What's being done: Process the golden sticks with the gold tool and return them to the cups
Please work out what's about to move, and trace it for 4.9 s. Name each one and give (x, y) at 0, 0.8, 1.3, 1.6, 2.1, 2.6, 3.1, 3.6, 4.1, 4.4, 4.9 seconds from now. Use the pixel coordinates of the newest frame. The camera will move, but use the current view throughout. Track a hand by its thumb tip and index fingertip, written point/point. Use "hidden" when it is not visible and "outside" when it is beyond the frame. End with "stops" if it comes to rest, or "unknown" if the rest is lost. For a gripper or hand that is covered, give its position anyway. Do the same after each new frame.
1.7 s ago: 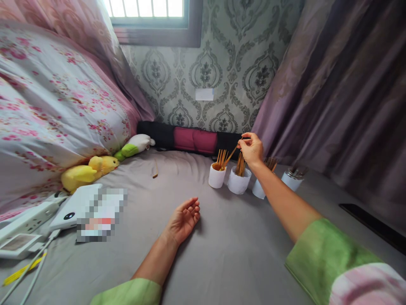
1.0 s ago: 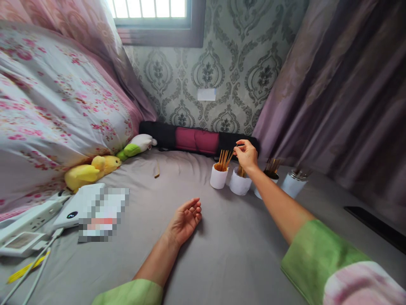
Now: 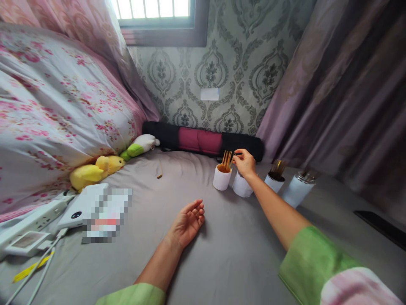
right hand: (234, 157)/(234, 153) (233, 156)/(233, 151) (234, 157)/(233, 151) (236, 158)/(234, 153) (239, 159)/(237, 153) (242, 161)/(241, 158) (239, 166)/(236, 165) (229, 175)/(226, 175) (223, 188)/(219, 190) (221, 192)/(217, 193) (219, 195)/(215, 195)

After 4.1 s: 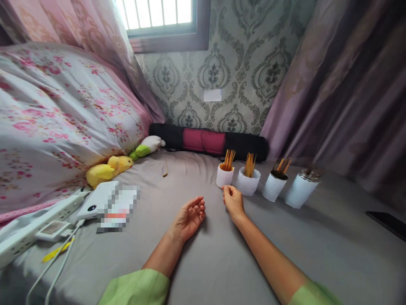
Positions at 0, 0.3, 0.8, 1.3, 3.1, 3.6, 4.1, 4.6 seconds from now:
left hand: (199, 200)/(202, 198) (199, 200)/(201, 198) (200, 201)/(202, 199) (190, 194)/(190, 192) unknown
right hand: (225, 186)/(222, 188) (223, 190)/(219, 191) (221, 193)/(217, 193) stops

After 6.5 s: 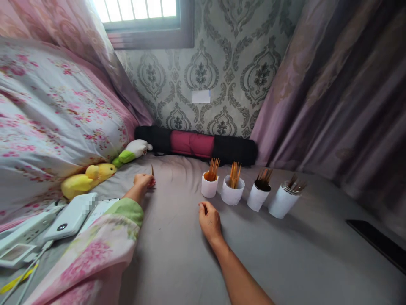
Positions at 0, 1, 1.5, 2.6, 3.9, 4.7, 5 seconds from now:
thin golden stick: (153, 173) (163, 181) (175, 186) (187, 193) (205, 204) stops
right hand: (203, 206)/(198, 205) (202, 205)/(199, 205) (203, 205)/(199, 204) (203, 202)/(200, 202) (210, 196)/(204, 197) (207, 198)/(203, 197) (208, 198)/(204, 197)

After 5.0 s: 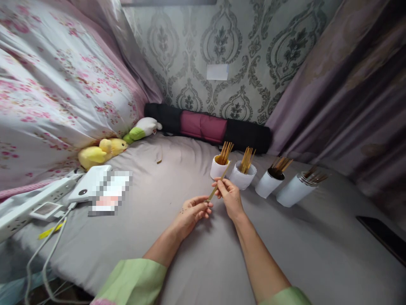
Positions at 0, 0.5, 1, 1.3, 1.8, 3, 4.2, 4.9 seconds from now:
thin golden stick: (218, 184) (219, 184) (223, 185) (222, 185) (221, 186) (249, 143) (226, 149) (224, 153)
left hand: (210, 204)/(210, 198) (209, 207)/(210, 199) (211, 209)/(211, 201) (211, 208)/(212, 201) (210, 208)/(211, 201) (204, 199)/(206, 195) stops
right hand: (220, 181)/(215, 180) (222, 180)/(217, 178) (229, 175)/(230, 167) (230, 172)/(238, 162) (232, 169)/(235, 161) (259, 135)/(265, 129) (232, 139)/(232, 134) (228, 145)/(226, 141)

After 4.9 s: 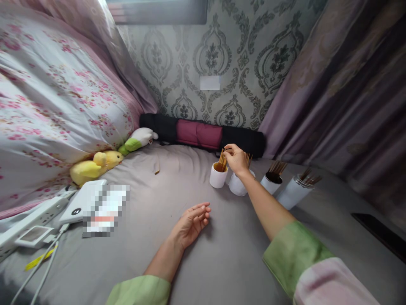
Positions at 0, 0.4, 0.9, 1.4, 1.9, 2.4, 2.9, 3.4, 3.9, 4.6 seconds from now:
right hand: (226, 152)/(224, 148) (228, 151)/(226, 149) (232, 149)/(229, 149) (235, 147)/(231, 150) (237, 145)/(232, 150) (242, 144)/(237, 146) (249, 145)/(243, 146) (253, 152)/(246, 152) (240, 174)/(234, 177) (224, 192)/(220, 193)

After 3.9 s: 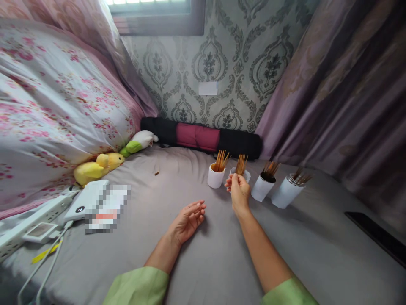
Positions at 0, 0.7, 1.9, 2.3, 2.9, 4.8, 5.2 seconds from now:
thin golden stick: (157, 169) (157, 169) (157, 169) hidden hidden (161, 164) (163, 164)
left hand: (201, 205)/(203, 201) (201, 204)/(202, 202) (176, 170)/(176, 172) (161, 169)/(159, 170) (158, 174)/(158, 173) (163, 171)/(163, 169) (168, 171)/(168, 168)
right hand: (235, 173)/(230, 176) (220, 191)/(217, 192) (218, 193)/(214, 194) stops

